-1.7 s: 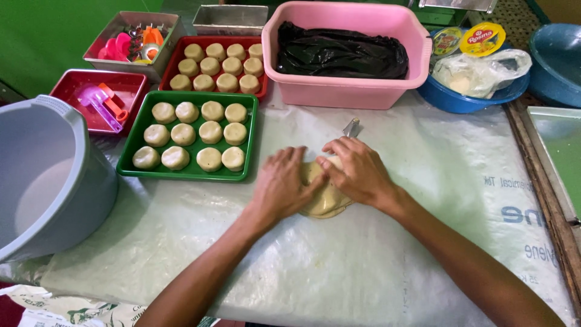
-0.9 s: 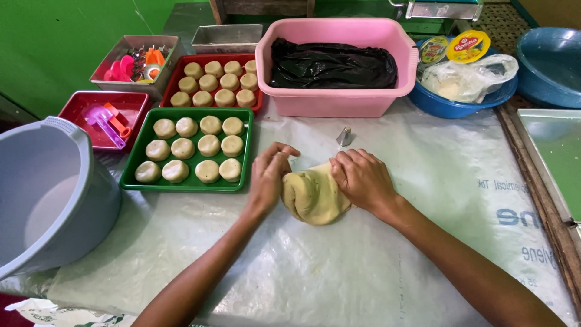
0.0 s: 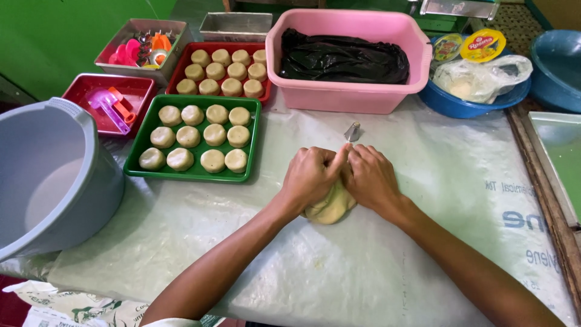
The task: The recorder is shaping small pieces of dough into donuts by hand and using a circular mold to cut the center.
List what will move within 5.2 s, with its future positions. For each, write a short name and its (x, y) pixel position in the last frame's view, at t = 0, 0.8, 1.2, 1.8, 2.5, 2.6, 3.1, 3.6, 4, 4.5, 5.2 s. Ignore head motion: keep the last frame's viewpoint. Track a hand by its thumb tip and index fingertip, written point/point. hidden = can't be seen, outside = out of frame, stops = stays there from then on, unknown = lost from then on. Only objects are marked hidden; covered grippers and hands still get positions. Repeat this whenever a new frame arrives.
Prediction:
large lump of dough: (330, 200) (332, 188) (338, 194) (434, 163) (462, 157) (441, 152) (423, 159) (419, 161) (444, 163) (445, 160) (449, 154)
left hand: (348, 150)/(329, 180) (332, 189)/(298, 163) (325, 189)/(311, 163) (413, 135)/(405, 127) (452, 152)/(447, 111) (469, 162)/(461, 122) (472, 155)/(470, 143) (470, 170)/(462, 149) (446, 200)/(450, 132) (459, 194)/(458, 130) (460, 171)/(441, 126)
right hand: (342, 161)/(351, 165) (325, 175)/(346, 172) (329, 184)/(353, 176) (436, 137)/(454, 144) (450, 108)/(463, 126) (452, 113)/(464, 128) (496, 95)/(500, 104) (495, 170)/(489, 134) (468, 173)/(474, 158) (472, 163)/(475, 159) (487, 161)/(473, 135)

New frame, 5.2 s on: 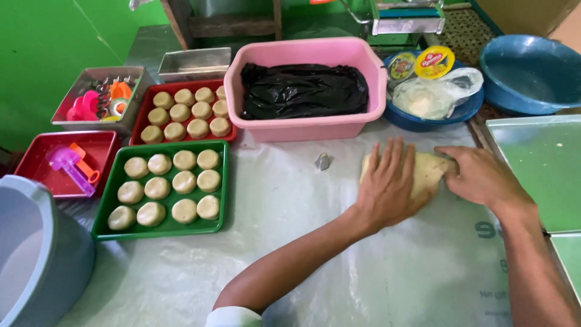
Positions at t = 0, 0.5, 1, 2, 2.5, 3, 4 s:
large lump of dough: (418, 174) (404, 180) (387, 184) (411, 185) (414, 179) (397, 185) (397, 185)
left hand: (430, 193)/(407, 147) (408, 194)/(385, 153) (353, 214)/(343, 178) (347, 240)/(343, 199) (349, 239)/(343, 199) (348, 239)/(342, 200) (351, 233)/(344, 200)
right hand: (456, 176)/(440, 150) (388, 164)/(378, 150) (383, 151)/(374, 136) (351, 156)/(366, 171) (349, 144)/(369, 173) (392, 114)/(376, 135) (252, 157)/(249, 152)

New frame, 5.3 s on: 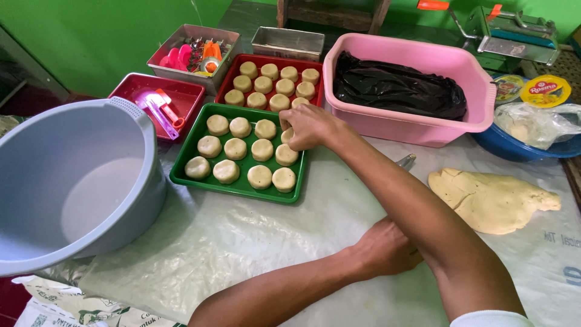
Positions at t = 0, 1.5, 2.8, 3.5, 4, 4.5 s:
metal cone nozzle cutter: (407, 163) (407, 163) (407, 162) (402, 163) (385, 165) (372, 164)
small round dough piece: (289, 134) (384, 183) (384, 183) (391, 184) stops
left hand: (417, 250)/(419, 240) (381, 205)/(381, 165) (384, 200)/(382, 172) (395, 179)/(387, 162) (391, 175)/(385, 153) (387, 173)/(376, 156)
right hand: (299, 140)/(289, 130) (390, 186)/(388, 175) (414, 165)/(412, 157) (417, 158)/(417, 153) (405, 166)/(395, 166) (390, 197)/(383, 172)

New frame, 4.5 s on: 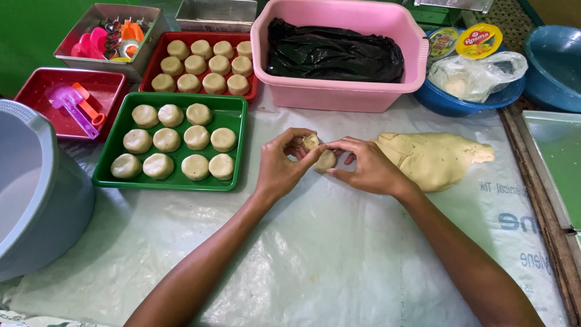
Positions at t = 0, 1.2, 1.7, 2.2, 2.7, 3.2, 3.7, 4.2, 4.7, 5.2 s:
metal cone nozzle cutter: (311, 143) (319, 148) (329, 147) (341, 141) (331, 149) (329, 151) (324, 154) stops
left hand: (324, 151)/(313, 133) (330, 157)/(321, 139) (327, 157)/(326, 137) (327, 173)/(318, 139) (327, 179)/(321, 150) stops
right hand: (333, 174)/(325, 149) (331, 153)/(329, 132) (325, 156)/(329, 135) (345, 149)/(343, 126) (336, 155)/(329, 139) (336, 157)/(328, 146) (332, 159)/(331, 161) (329, 159)/(333, 162) stops

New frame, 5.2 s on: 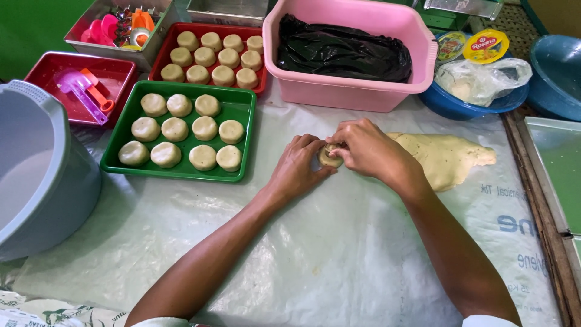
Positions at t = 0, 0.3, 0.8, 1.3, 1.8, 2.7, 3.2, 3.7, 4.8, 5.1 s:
metal cone nozzle cutter: (332, 150) (332, 149) (331, 148) (333, 151) (336, 147) (360, 150) (363, 168) (363, 173) (365, 185) (365, 185)
small round dough piece: (330, 157) (329, 157) (329, 159) (330, 159) (330, 157) (337, 160) (335, 160) (335, 159) (337, 161) (345, 152)
left hand: (333, 173)/(326, 147) (332, 173)/(326, 146) (330, 174)/(326, 147) (330, 173)/(325, 147) (331, 173)/(326, 144) (333, 174)/(342, 143) (331, 172)/(341, 142) (334, 173)/(340, 148) (327, 170)/(323, 147) (335, 157)/(327, 127)
right hand: (335, 153)/(342, 157) (333, 152)/(341, 156) (332, 152)/(333, 146) (335, 157)/(334, 149) (333, 153)/(338, 143) (364, 153)/(366, 143) (369, 163)/(371, 161) (365, 161)/(366, 159) (338, 164)/(337, 155) (346, 159)/(345, 147)

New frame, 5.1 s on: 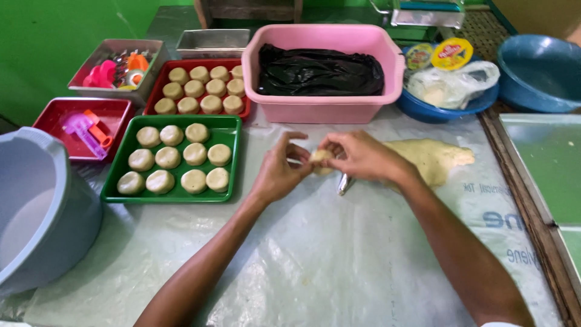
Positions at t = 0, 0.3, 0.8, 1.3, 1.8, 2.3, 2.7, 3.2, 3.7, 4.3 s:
small round dough piece: (321, 161) (388, 140) (573, 125) (531, 138) (527, 132) (527, 132) (527, 132) hidden hidden hidden
left hand: (315, 167)/(305, 139) (356, 144)/(352, 116) (493, 201)/(499, 175) (517, 224)/(510, 199) (498, 220)/(496, 196) (438, 227)/(438, 218) (351, 238)/(353, 229) (335, 232)/(335, 218) (333, 239)/(320, 243) (330, 241)/(324, 236)
right hand: (324, 167)/(323, 156) (392, 141)/(387, 126) (577, 121)/(563, 120) (534, 133)/(530, 132) (545, 131)/(540, 126) (519, 128)/(517, 131) (415, 164)/(410, 157) (244, 172)/(245, 167) (192, 142)/(193, 125) (181, 140)/(174, 131)

